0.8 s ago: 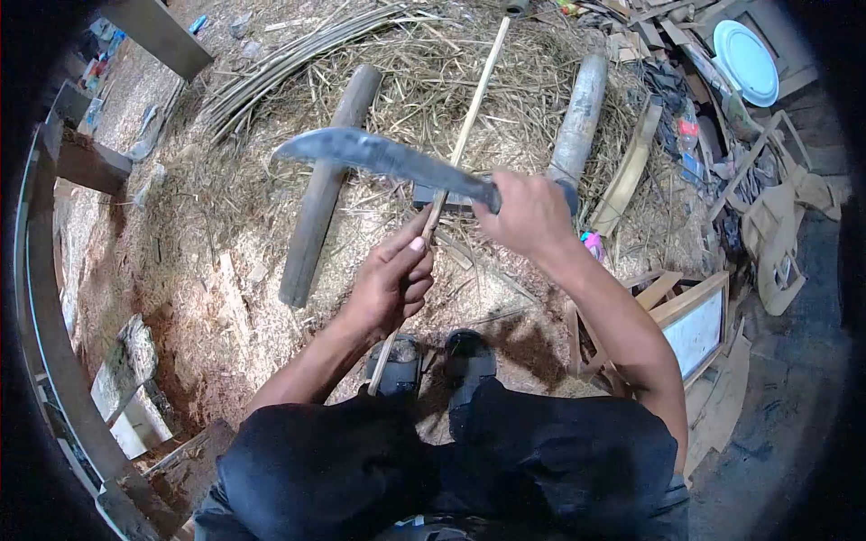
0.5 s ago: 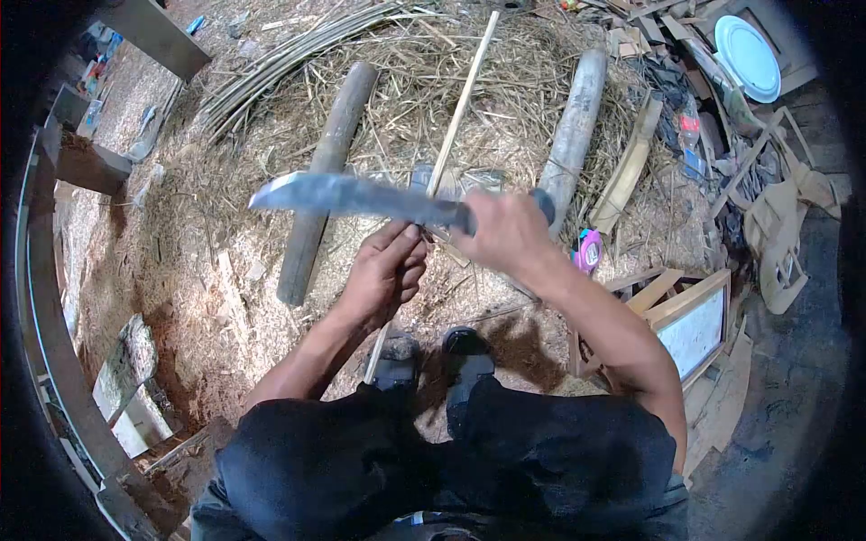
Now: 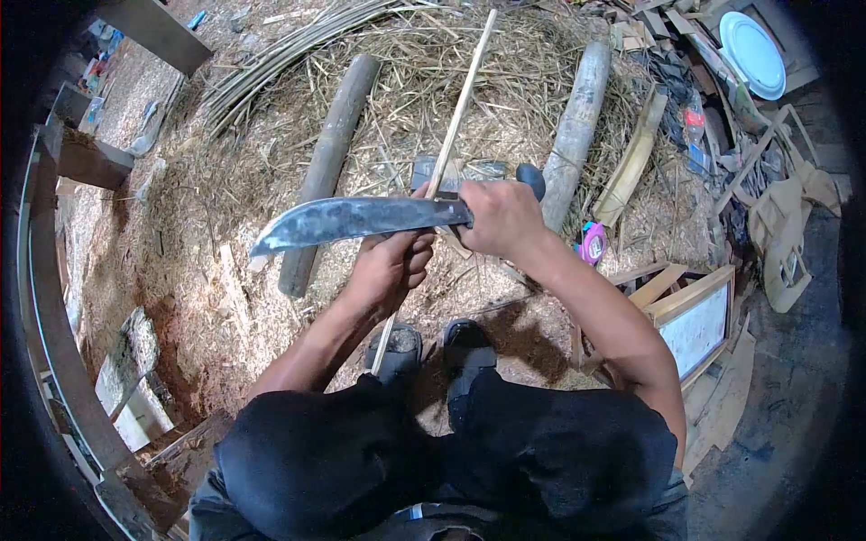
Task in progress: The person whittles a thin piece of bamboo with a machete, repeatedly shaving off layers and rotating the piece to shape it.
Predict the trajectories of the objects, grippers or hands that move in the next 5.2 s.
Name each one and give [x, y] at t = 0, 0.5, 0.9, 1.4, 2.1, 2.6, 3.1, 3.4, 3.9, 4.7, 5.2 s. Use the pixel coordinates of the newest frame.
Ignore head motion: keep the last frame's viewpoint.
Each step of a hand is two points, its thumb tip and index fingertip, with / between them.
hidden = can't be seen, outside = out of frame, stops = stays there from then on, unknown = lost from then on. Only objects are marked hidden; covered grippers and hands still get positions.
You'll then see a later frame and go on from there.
machete with black handle: [399, 214] [396, 198] [394, 213] [398, 202] [399, 187] [501, 99] [385, 206] [427, 140] [403, 189] [437, 152] [418, 190]
thin bamboo strip: [433, 189] [439, 178] [430, 172] [434, 179] [438, 176] [458, 192] [420, 192] [427, 205] [417, 206] [421, 211] [425, 213]
left hand: [423, 225]/[425, 189] [418, 229]/[433, 207] [416, 225]/[423, 217] [416, 229]/[427, 207] [424, 231]/[430, 201] [431, 252]/[441, 220] [410, 215]/[421, 190] [411, 229]/[430, 211] [409, 223]/[415, 218] [409, 236]/[419, 203] [411, 243]/[423, 210]
right hand: [463, 220]/[473, 207] [459, 217]/[473, 207] [458, 214]/[471, 208] [457, 210]/[469, 201] [461, 198]/[479, 196] [475, 133]/[484, 149] [448, 222]/[462, 217] [475, 192]/[488, 193] [458, 214]/[473, 209] [473, 190]/[486, 188] [481, 189]/[488, 186]

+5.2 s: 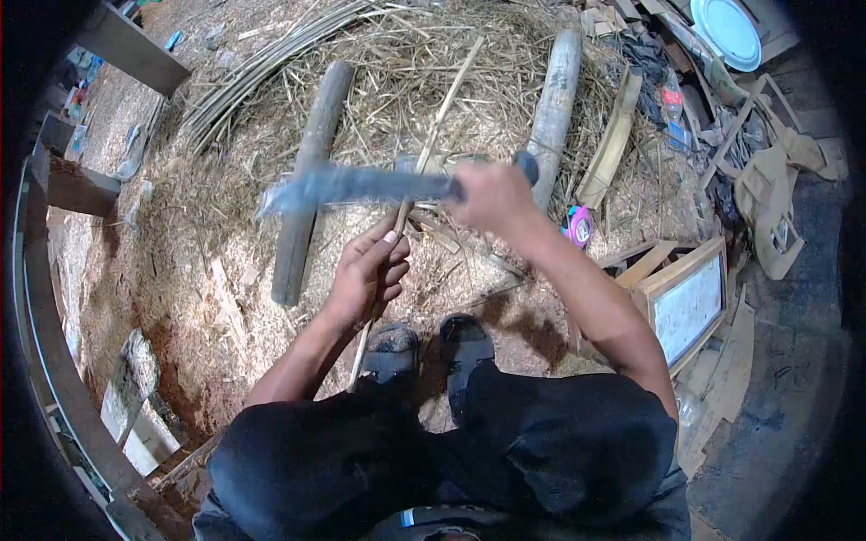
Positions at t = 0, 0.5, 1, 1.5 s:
machete with black handle: [399, 187] [383, 215] [379, 218] [425, 141]
left hand: [395, 237]/[404, 205] [388, 221]/[396, 189] [386, 233]/[397, 199] [388, 232]/[400, 204]
right hand: [460, 180]/[468, 177] [439, 229]/[451, 220] [435, 212]/[450, 208] [463, 184]/[471, 188]

